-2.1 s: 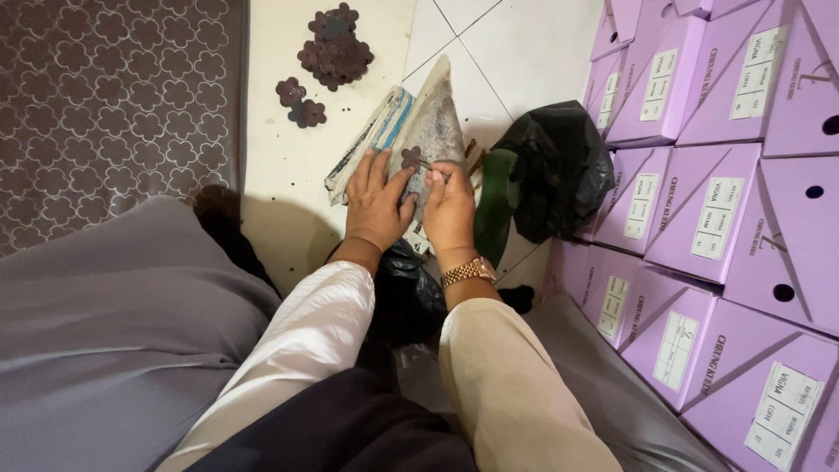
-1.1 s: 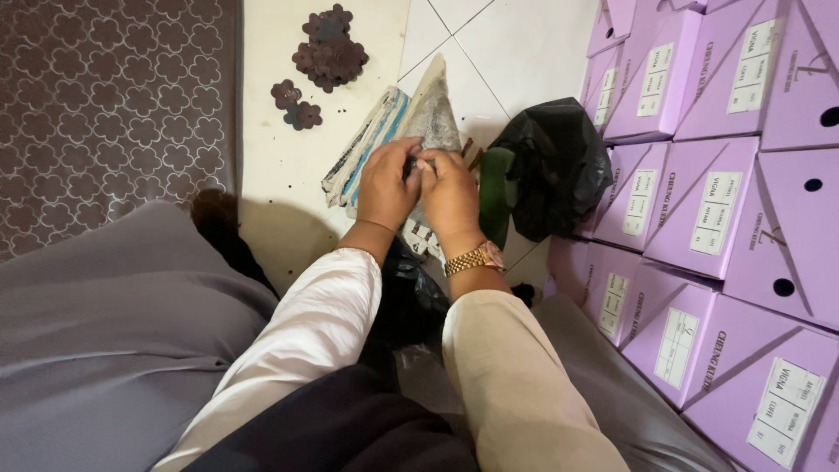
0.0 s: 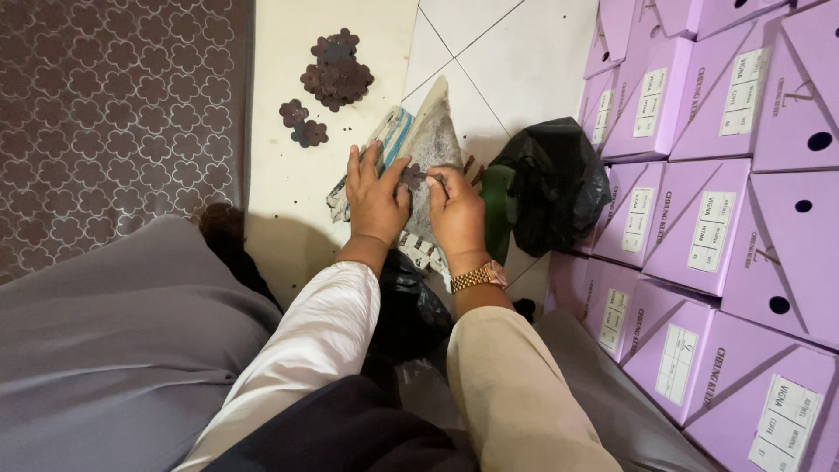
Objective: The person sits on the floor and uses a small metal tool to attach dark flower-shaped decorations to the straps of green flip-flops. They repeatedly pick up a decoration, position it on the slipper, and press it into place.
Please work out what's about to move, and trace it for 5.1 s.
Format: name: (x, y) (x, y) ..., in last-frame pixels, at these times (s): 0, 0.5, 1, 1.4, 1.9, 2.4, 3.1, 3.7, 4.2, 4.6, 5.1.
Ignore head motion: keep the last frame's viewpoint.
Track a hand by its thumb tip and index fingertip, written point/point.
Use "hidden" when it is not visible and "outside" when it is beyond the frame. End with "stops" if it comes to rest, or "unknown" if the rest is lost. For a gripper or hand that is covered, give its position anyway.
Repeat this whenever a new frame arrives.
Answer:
left hand: (402, 189)/(407, 161) (403, 190)/(406, 167) (405, 194)/(394, 170) (379, 177)/(376, 162) (373, 188)/(381, 159) (403, 196)/(406, 181) (405, 204)/(416, 187) (396, 199)/(391, 179) (424, 189)/(423, 169) (424, 184)/(434, 157) (423, 180)/(434, 169)
right hand: (430, 179)/(432, 172) (430, 179)/(435, 175) (429, 178)/(431, 172) (429, 180)/(430, 171) (426, 179)/(429, 171) (430, 179)/(431, 172) (430, 181)/(432, 176) (427, 181)/(430, 174) (429, 178)/(431, 169) (427, 182)/(431, 170) (471, 241)/(478, 210)

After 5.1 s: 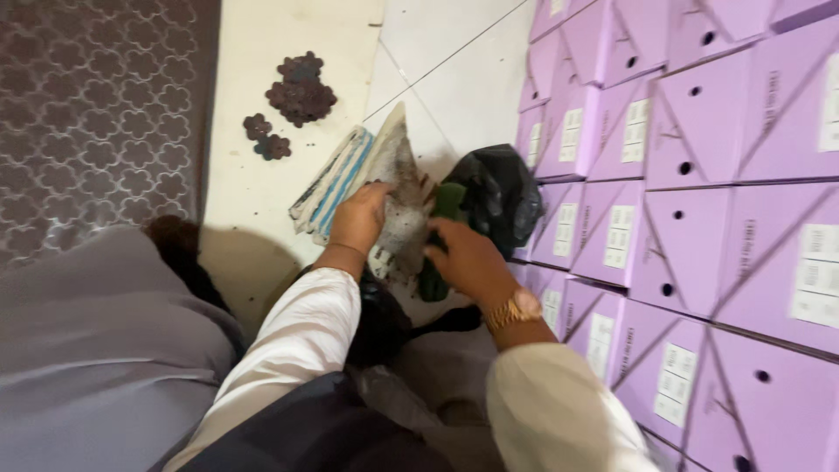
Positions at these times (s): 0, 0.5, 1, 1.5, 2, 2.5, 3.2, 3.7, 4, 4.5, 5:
green shoe last: (443, 229) (443, 229) (443, 229) (445, 235) (446, 231) (464, 228) (399, 217) (425, 208) (430, 202) (446, 186) (415, 203)
right hand: (428, 251)/(433, 224) (533, 336)/(536, 319) (479, 275)/(485, 253) (426, 280)/(472, 242) (421, 271)/(470, 243) (459, 253)/(439, 259) (383, 268)/(427, 218) (395, 251)/(424, 226) (392, 247)/(436, 209) (394, 229)/(471, 199) (384, 249)/(432, 212)

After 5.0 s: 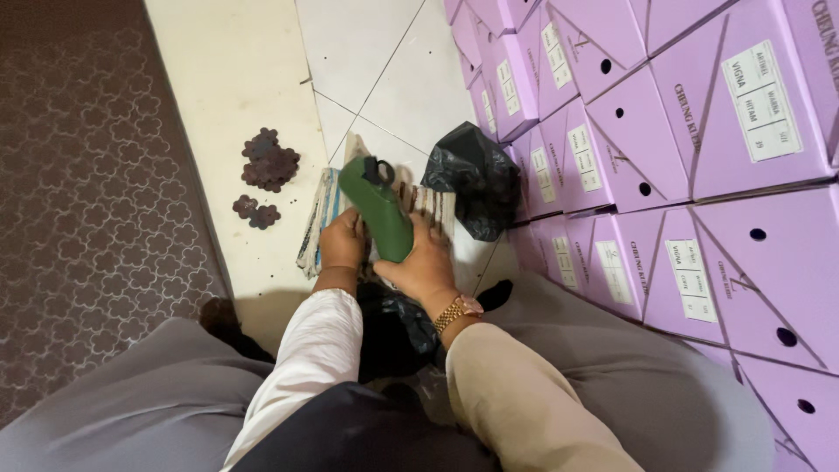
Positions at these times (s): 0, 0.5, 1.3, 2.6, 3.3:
green shoe last: (379, 211) (377, 219) (386, 197) (415, 193) (436, 229)
left hand: (362, 214)/(364, 206) (360, 214)/(363, 208) (364, 212)/(366, 206) (360, 223)/(372, 219) (357, 230)/(351, 213)
right hand: (378, 263)/(407, 212) (382, 271)/(413, 214) (380, 252)/(413, 196) (400, 247)/(428, 198) (422, 265)/(455, 242)

